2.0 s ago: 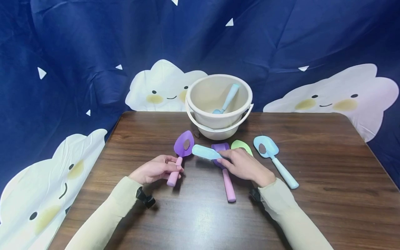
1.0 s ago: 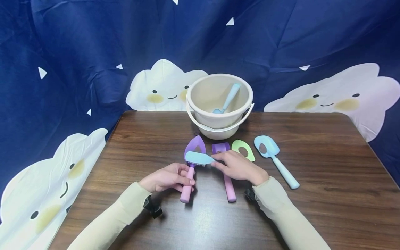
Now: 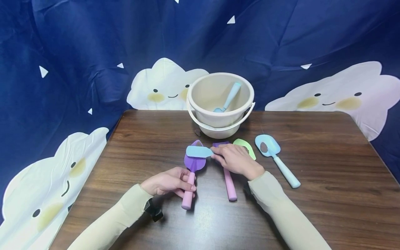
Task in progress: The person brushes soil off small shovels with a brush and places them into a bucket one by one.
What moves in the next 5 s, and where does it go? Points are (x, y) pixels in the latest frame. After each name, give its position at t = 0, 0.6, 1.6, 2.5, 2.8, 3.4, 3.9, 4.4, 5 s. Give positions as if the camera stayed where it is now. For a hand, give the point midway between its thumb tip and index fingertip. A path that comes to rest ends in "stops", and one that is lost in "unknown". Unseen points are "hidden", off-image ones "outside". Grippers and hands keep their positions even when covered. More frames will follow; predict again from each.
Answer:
light blue brush: (204, 152) (201, 159) (204, 148) (201, 162) (203, 158) (211, 145) (202, 162) (205, 152) (205, 151)
right hand: (215, 153) (213, 162) (216, 151) (213, 163) (215, 159) (222, 150) (213, 165) (217, 153) (216, 154)

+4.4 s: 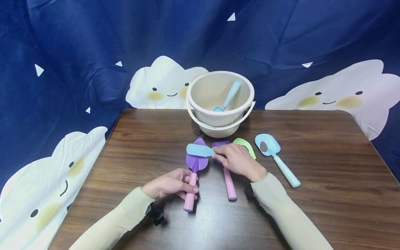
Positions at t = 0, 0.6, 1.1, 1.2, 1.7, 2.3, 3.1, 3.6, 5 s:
light blue brush: (205, 151) (204, 151) (203, 158) (204, 155) (207, 143) (203, 158) (210, 145) (214, 141) (206, 149)
pointed purple shovel with pink handle: (194, 174) (194, 171) (195, 172) (195, 173) (194, 174) (194, 171) (195, 175) (191, 172) (189, 164)
left hand: (202, 187) (202, 185) (202, 186) (202, 187) (202, 187) (201, 185) (202, 189) (199, 185) (196, 177)
right hand: (216, 153) (216, 153) (215, 160) (216, 156) (219, 148) (215, 160) (222, 148) (227, 148) (216, 151)

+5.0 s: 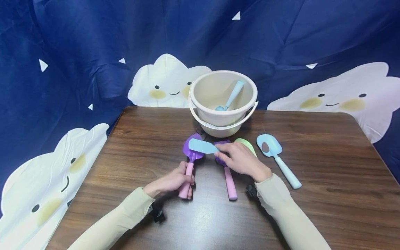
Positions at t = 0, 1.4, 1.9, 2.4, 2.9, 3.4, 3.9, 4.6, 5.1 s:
light blue brush: (208, 148) (207, 149) (207, 154) (211, 141) (202, 151) (204, 148) (213, 139) (209, 151) (214, 139)
pointed purple shovel with pink handle: (191, 163) (190, 167) (191, 167) (192, 172) (192, 168) (194, 169) (195, 172) (191, 168) (191, 171)
left hand: (198, 176) (199, 182) (199, 183) (199, 187) (200, 184) (201, 185) (201, 189) (199, 184) (198, 187)
right hand: (218, 150) (217, 152) (218, 157) (221, 145) (214, 153) (216, 151) (224, 147) (221, 154) (224, 144)

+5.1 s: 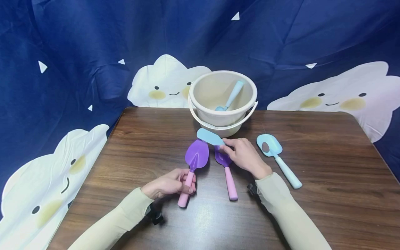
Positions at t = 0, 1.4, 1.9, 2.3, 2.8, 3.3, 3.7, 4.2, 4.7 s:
light blue brush: (214, 140) (216, 140) (209, 154) (216, 141) (201, 152) (206, 148) (215, 140) (208, 156) (215, 141)
right hand: (224, 144) (225, 147) (221, 156) (226, 145) (216, 155) (220, 155) (227, 150) (220, 157) (225, 147)

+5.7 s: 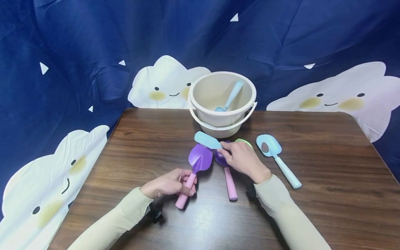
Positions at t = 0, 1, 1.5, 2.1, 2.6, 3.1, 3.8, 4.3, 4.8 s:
light blue brush: (212, 142) (212, 156) (219, 145) (229, 150) (229, 151) (231, 152) (244, 149) (254, 146) (252, 149)
pointed purple shovel with pink handle: (193, 174) (195, 168) (195, 176) (196, 166) (202, 128) (207, 120) (221, 102) stops
left hand: (199, 190) (203, 185) (200, 194) (202, 184) (209, 141) (215, 125) (210, 125) (223, 171) (235, 180)
right hand: (223, 151) (223, 157) (230, 148) (239, 154) (239, 154) (243, 155) (255, 153) (267, 149) (264, 153)

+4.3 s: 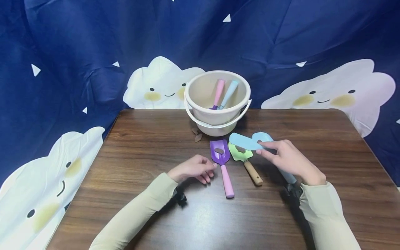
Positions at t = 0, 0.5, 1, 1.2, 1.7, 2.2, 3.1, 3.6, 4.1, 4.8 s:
light blue brush: (249, 144) (247, 147) (246, 149) (246, 149) (240, 151) (226, 161) (222, 162) (224, 151) (219, 156) (221, 151)
square purple shovel with pink handle: (223, 167) (223, 167) (221, 166) (219, 168) (214, 171) (214, 175) (211, 177) (212, 182) (208, 175) (209, 178)
left hand: (220, 169) (231, 178) (228, 180) (225, 179) (222, 183) (222, 188) (220, 192) (220, 198) (216, 189) (217, 193)
right hand: (261, 146) (259, 151) (258, 153) (258, 154) (252, 156) (239, 163) (235, 163) (237, 152) (231, 160) (234, 154)

